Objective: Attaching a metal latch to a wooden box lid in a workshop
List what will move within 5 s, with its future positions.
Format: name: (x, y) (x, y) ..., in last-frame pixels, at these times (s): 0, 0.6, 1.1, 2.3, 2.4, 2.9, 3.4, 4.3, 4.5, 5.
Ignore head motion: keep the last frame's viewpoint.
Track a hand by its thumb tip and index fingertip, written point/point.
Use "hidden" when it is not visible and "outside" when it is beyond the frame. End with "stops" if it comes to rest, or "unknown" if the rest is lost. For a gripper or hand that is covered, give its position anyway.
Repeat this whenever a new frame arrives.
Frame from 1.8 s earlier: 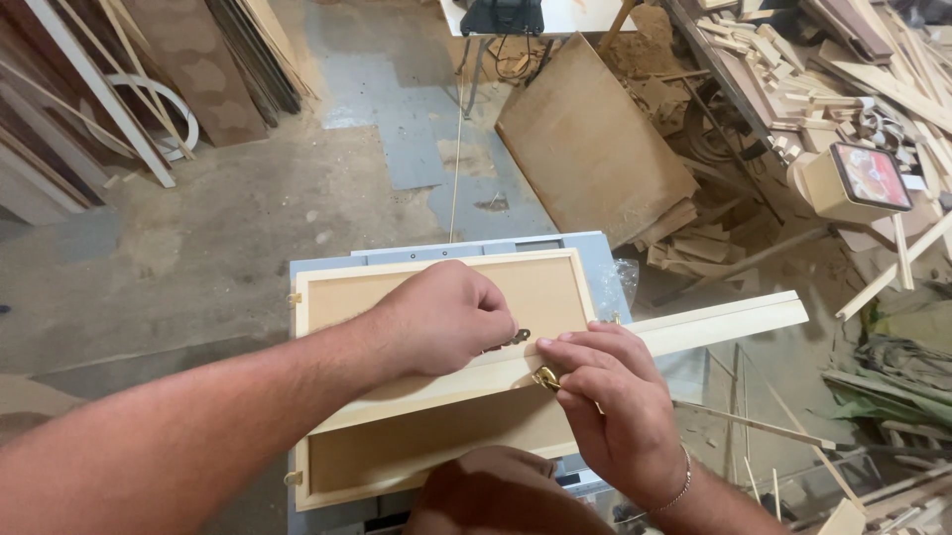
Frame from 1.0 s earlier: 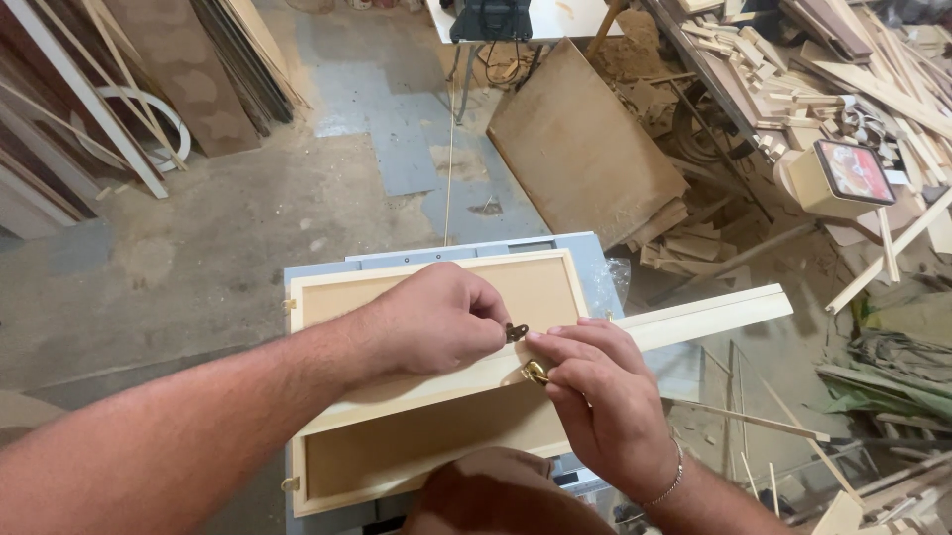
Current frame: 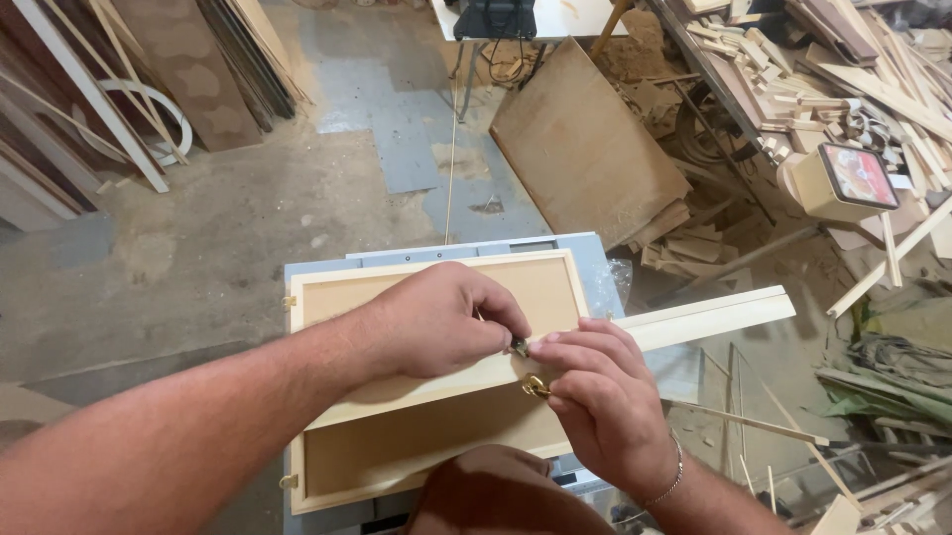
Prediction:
brass latch clasp: (535, 386) (528, 405) (538, 388) (519, 376) (519, 374) (524, 365) (522, 361) (527, 364) (526, 371) (517, 373)
left hand: (493, 334)/(526, 346) (497, 338)/(508, 349) (494, 348)/(512, 350) (496, 342)/(506, 355) (493, 341)/(504, 356) (496, 340)/(503, 353) (497, 337)/(500, 350) (504, 336)/(514, 342) (502, 339)/(495, 345) (505, 335)/(477, 347)
right hand: (553, 393)/(559, 391) (546, 409)/(553, 413) (559, 394)/(559, 397) (535, 391)/(535, 388) (534, 391)/(535, 388) (532, 384)/(534, 387) (519, 383)/(527, 381) (524, 389)/(531, 379) (527, 394)/(533, 387) (521, 399)/(527, 392)

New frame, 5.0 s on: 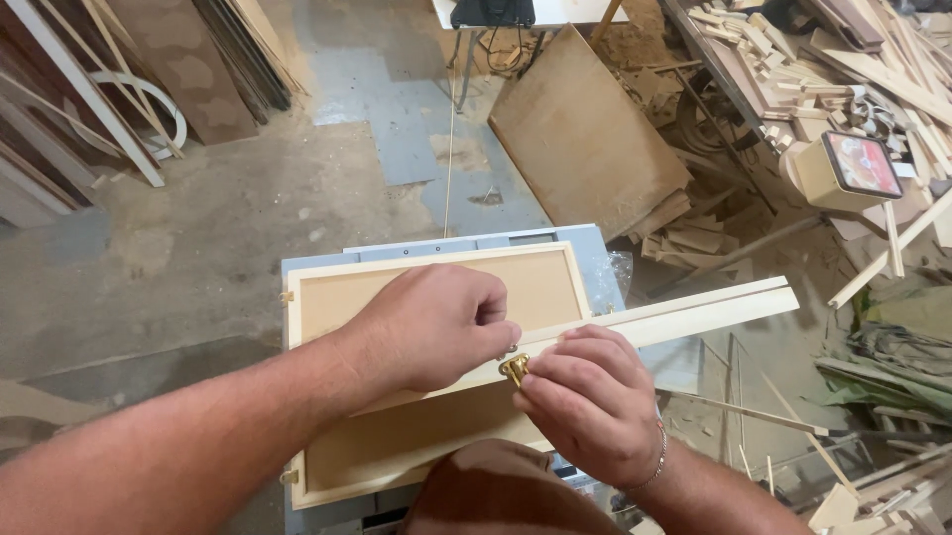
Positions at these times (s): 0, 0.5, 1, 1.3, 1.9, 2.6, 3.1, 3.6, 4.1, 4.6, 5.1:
closed flat wooden box: (488, 373) (490, 385) (492, 386) (493, 382) (489, 383) (493, 381) (490, 386) (490, 386) (489, 390) stops
left hand: (502, 329)/(474, 342) (511, 341)/(474, 359) (485, 349)/(516, 355) (488, 348)/(535, 348) (502, 343)/(536, 357) (492, 348)/(533, 351) (499, 355)/(533, 356) (496, 355)/(532, 353) (492, 365)/(532, 356) (496, 368)/(533, 364) (487, 362)/(533, 374)
right hand: (519, 394)/(525, 387) (506, 400)/(513, 396) (512, 391)/(522, 392) (515, 388)/(527, 385) (519, 388)/(527, 384) (514, 383)/(527, 384) (521, 371)/(546, 381) (512, 381)/(524, 360) (509, 384)/(522, 352) (512, 389)/(528, 368) (515, 401)/(518, 363)

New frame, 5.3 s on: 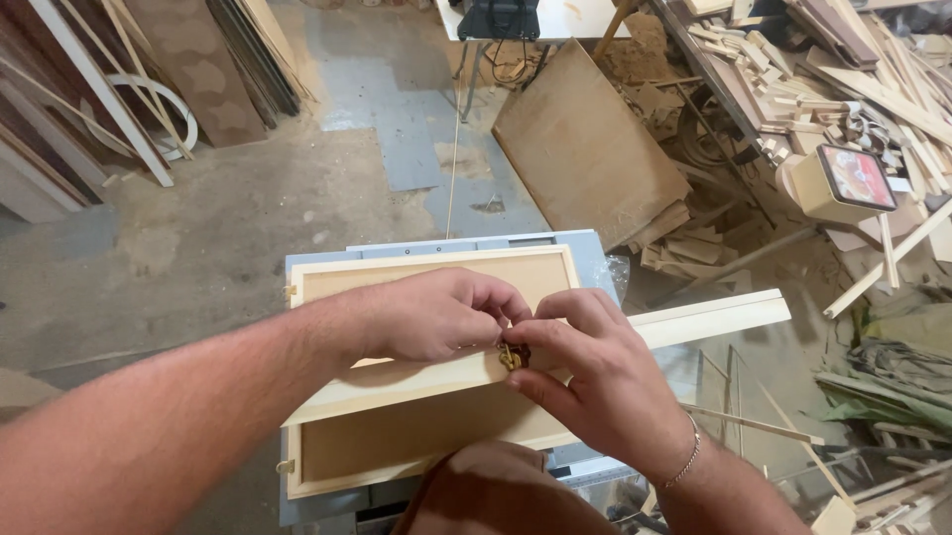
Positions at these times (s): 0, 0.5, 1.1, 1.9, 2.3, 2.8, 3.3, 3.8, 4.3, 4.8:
brass latch clasp: (512, 357) (514, 354) (517, 357) (512, 359) (514, 366) (513, 356) (504, 400) (494, 447) (494, 447) hidden
left hand: (492, 335)/(526, 346) (489, 334)/(524, 345) (485, 336)/(528, 345) (491, 338)/(529, 347) (493, 344)/(531, 353) (495, 337)/(523, 346) (480, 328)/(521, 339) (485, 331)/(522, 337) (489, 320)/(518, 332) (496, 337)/(505, 351)
right hand: (509, 378)/(511, 337) (513, 376)/(509, 330) (511, 378)/(525, 368) (514, 377)/(516, 357) (517, 384)/(520, 363) (511, 370)/(516, 346) (511, 378)/(516, 375) (528, 363)/(534, 349) (530, 362)/(534, 345) (501, 433)/(511, 434)

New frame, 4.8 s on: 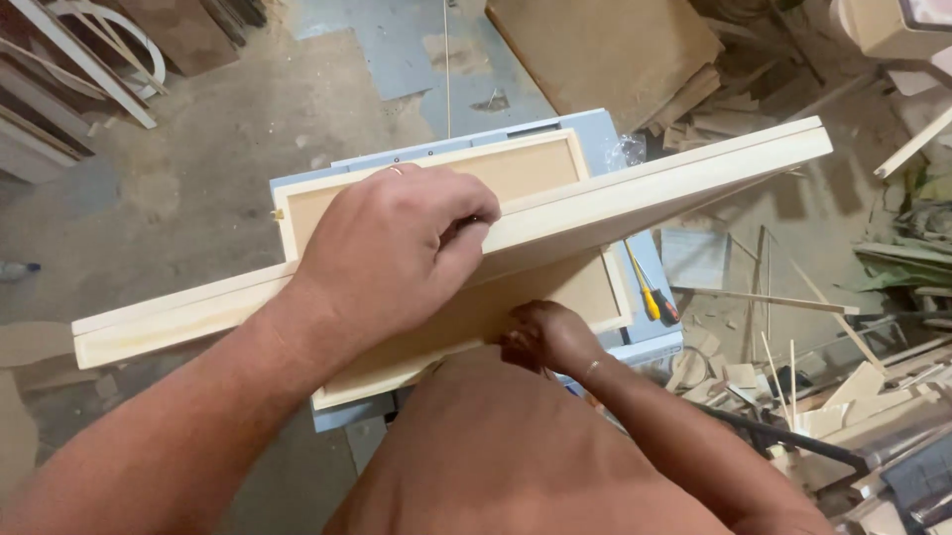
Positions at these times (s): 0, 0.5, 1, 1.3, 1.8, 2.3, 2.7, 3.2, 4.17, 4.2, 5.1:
brass latch clasp: hidden hidden hidden (418, 71) (405, 94) (385, 126) (408, 126) (413, 96) (412, 116) stops
small metal catch plate: (479, 211) (477, 210) (462, 157) (390, 101) (399, 118) (397, 117) (395, 115) (393, 114) (405, 139) stops
closed flat wooden box: (476, 275) (476, 255) (439, 268) stops
left hand: (464, 222)/(478, 237) (467, 228)/(478, 201) (460, 177)/(465, 176) (382, 107)/(386, 113) (385, 111)/(391, 119) (376, 126)/(373, 135) (402, 126)/(395, 134) (380, 115)/(386, 114) (394, 125)/(401, 138) (396, 125)/(402, 139) (392, 134)/(401, 144)
right hand: (510, 331)/(520, 331) (494, 341)/(497, 339) (492, 54)/(498, 50) (419, 70)/(421, 54) (407, 98)/(412, 84) (405, 139)/(401, 140) (412, 146)/(389, 129) (420, 121)/(411, 87) (417, 133)/(411, 112) stops

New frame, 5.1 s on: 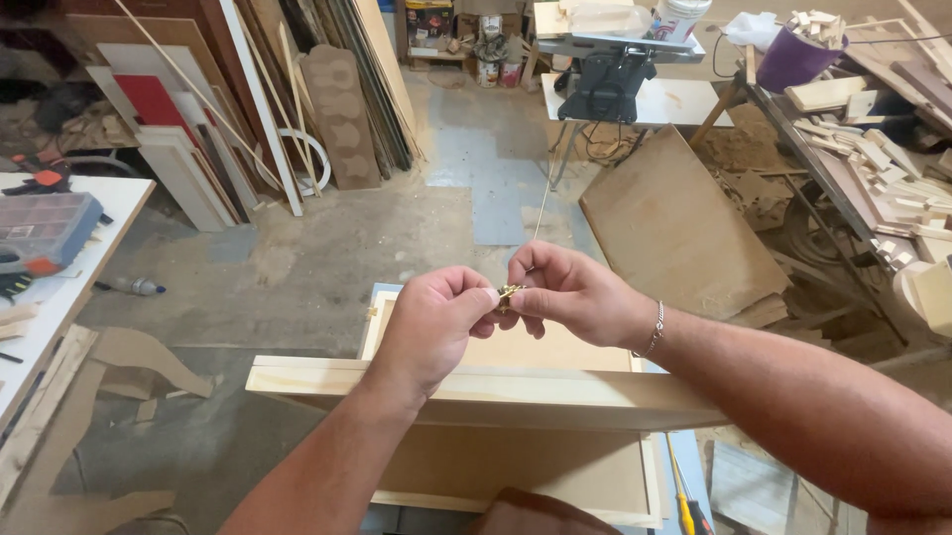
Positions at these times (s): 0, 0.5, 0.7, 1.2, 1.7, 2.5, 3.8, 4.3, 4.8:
left hand: (494, 296)/(498, 304) (486, 294)/(492, 302) (488, 295)/(494, 303) (488, 295)/(493, 303) (487, 290)/(493, 299) (498, 302)/(501, 307) (495, 308)/(503, 312) (504, 329)/(505, 295) (503, 325)/(508, 295)
right hand: (512, 300)/(510, 286) (520, 293)/(517, 292) (521, 293)/(514, 292) (516, 293)/(509, 292) (511, 295)/(507, 296) (517, 297)/(513, 301) (512, 310)/(517, 326) stops

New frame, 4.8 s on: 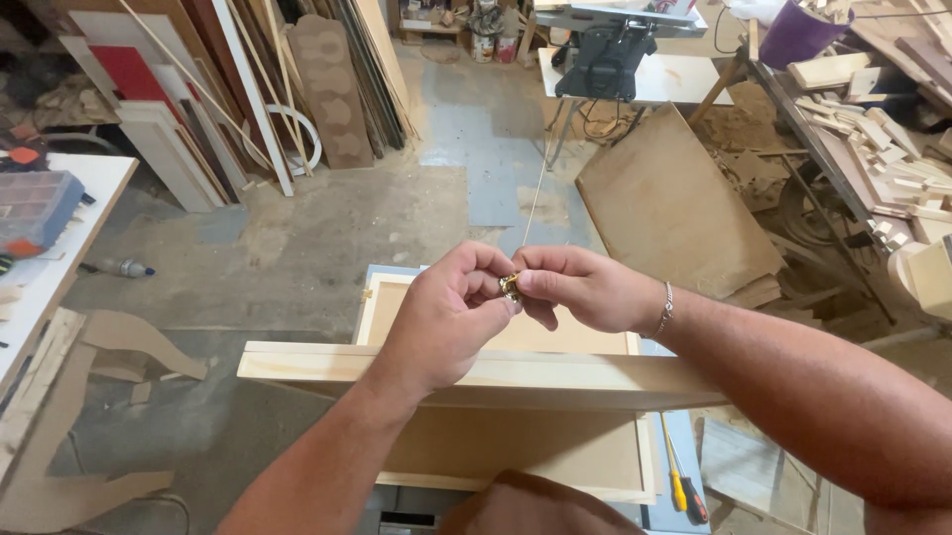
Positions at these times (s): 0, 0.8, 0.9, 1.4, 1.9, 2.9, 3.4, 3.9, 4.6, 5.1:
brass latch clasp: (510, 284) (505, 284) (505, 285) (507, 289) (513, 295) (512, 290) (512, 296) (519, 295) (517, 298) (513, 305)
small metal catch plate: (503, 287) (498, 284) (498, 284) (499, 291) (503, 294) (502, 290) (503, 294) (507, 294) (506, 301) (505, 307)
left hand: (505, 307)/(510, 276) (500, 307)/(505, 278) (502, 307)/(507, 278) (494, 312)/(508, 281) (495, 318)/(513, 283) (507, 315)/(511, 280) (494, 309)/(511, 291) (498, 307)/(506, 290) (499, 306)/(510, 294) (502, 315)/(507, 299)
right hand: (519, 277)/(526, 306) (515, 282)/(529, 308) (514, 284)/(528, 308) (515, 289)/(525, 312) (523, 298)/(524, 308) (523, 290)/(531, 311) (519, 296)/(528, 313) stops

